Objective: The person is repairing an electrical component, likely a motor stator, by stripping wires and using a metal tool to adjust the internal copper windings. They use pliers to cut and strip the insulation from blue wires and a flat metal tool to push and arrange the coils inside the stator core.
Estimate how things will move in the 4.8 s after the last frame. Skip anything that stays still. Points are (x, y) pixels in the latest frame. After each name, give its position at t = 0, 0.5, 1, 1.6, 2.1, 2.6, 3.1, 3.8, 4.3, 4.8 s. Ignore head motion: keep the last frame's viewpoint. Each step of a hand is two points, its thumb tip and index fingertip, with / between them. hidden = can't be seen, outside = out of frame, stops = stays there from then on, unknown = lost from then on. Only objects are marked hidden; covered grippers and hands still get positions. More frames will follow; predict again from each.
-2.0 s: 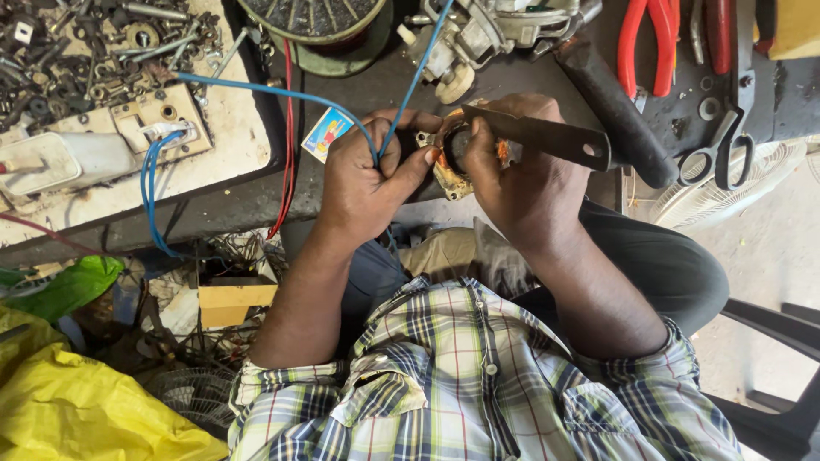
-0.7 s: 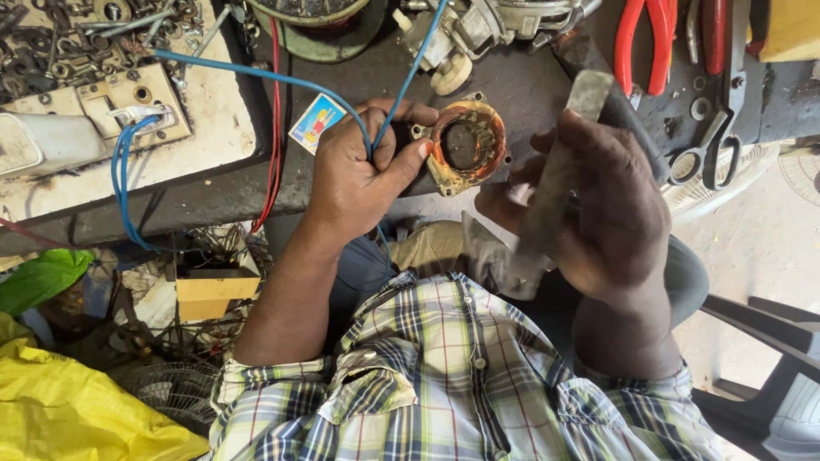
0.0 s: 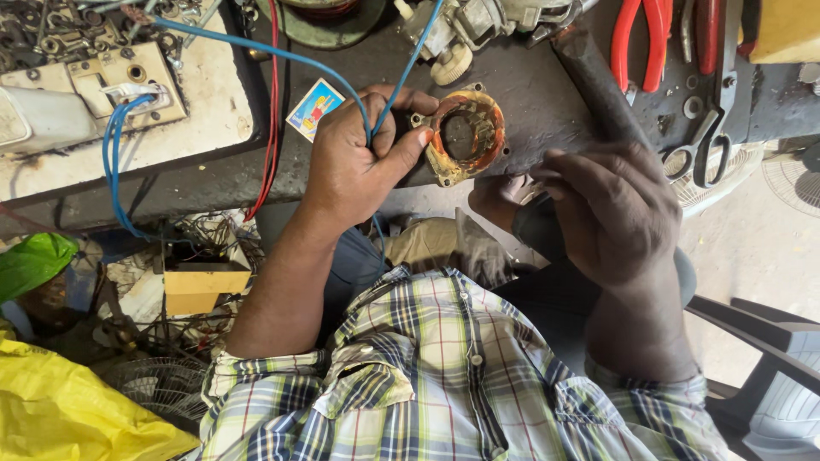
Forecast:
flat metal blade: (543, 175) (455, 157) (446, 160) (444, 156) (444, 155) (441, 155) (588, 93) (734, 106) stops
blue wire lead: (297, 58) (333, 64) (351, 78) (353, 80) (349, 77) (346, 78) (324, 71) (297, 267) (379, 229) (135, 277)
blue wire lead: (410, 64) (411, 79) (410, 87) (403, 88) (398, 87) (396, 86) (404, 144) (413, 219) (545, 226) (583, 208)
left hand: (425, 139)/(394, 147) (434, 142)/(420, 127) (435, 142)/(399, 148) (435, 140)/(425, 108) (433, 137)/(419, 111) (430, 138)/(387, 141) (420, 136)/(369, 151) (406, 291)/(403, 290) (437, 265)/(439, 231) (227, 258)/(146, 184)
right hand: (550, 177)/(563, 158) (488, 152)/(479, 137) (483, 154)/(468, 133) (477, 168)/(468, 136) (469, 175)/(466, 137) (470, 190)/(461, 141) (624, 103)/(613, 96) (475, 307)/(486, 270) (532, 260)/(543, 245) (614, 230)/(634, 220)

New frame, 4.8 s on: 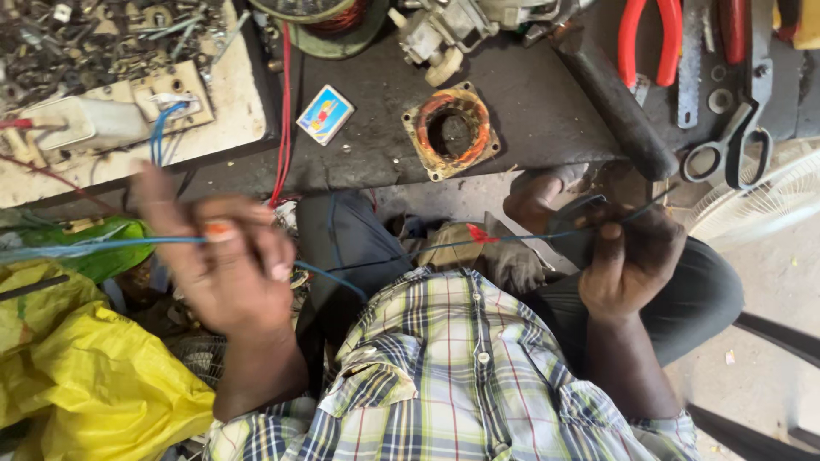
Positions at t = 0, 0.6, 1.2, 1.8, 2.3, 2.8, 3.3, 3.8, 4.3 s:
blue wire lead: (160, 241) (371, 209) (389, 213) (410, 215) (393, 184) stops
blue wire lead: (583, 205) (560, 222) (482, 231) (481, 227) (514, 225) (520, 224) (506, 221) stops
left hand: (231, 230)/(176, 171) (336, 213)/(341, 206) (352, 219)/(353, 214) (389, 225)/(377, 209) (374, 203)/(363, 186) stops
right hand: (616, 225)/(636, 216) (566, 238)/(576, 239) (497, 246)/(512, 242) (498, 243)/(512, 240) (522, 241)/(539, 241) (524, 240)/(542, 240) (521, 239)/(530, 231) stops

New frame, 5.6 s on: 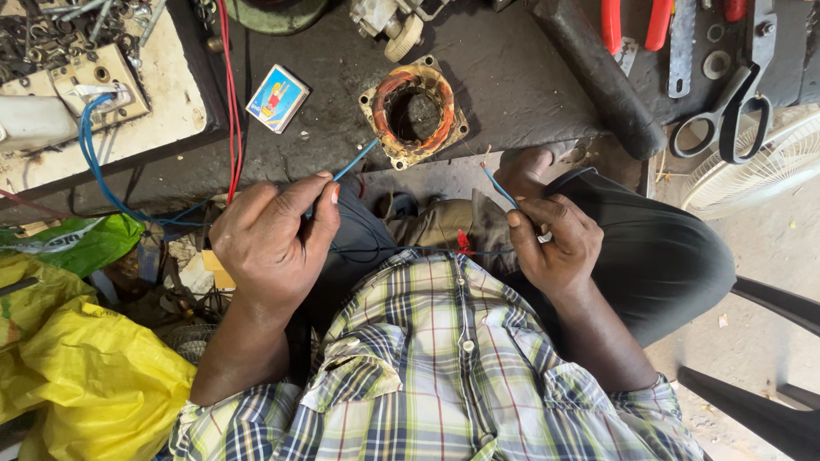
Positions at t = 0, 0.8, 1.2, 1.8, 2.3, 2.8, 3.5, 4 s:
blue wire lead: (502, 190) (500, 188) (500, 190) (482, 226) (432, 154) stops
right hand: (512, 210)/(525, 202) (510, 209)/(524, 203) (509, 210)/(523, 203) (503, 232)/(511, 228) (459, 180)/(465, 166) stops

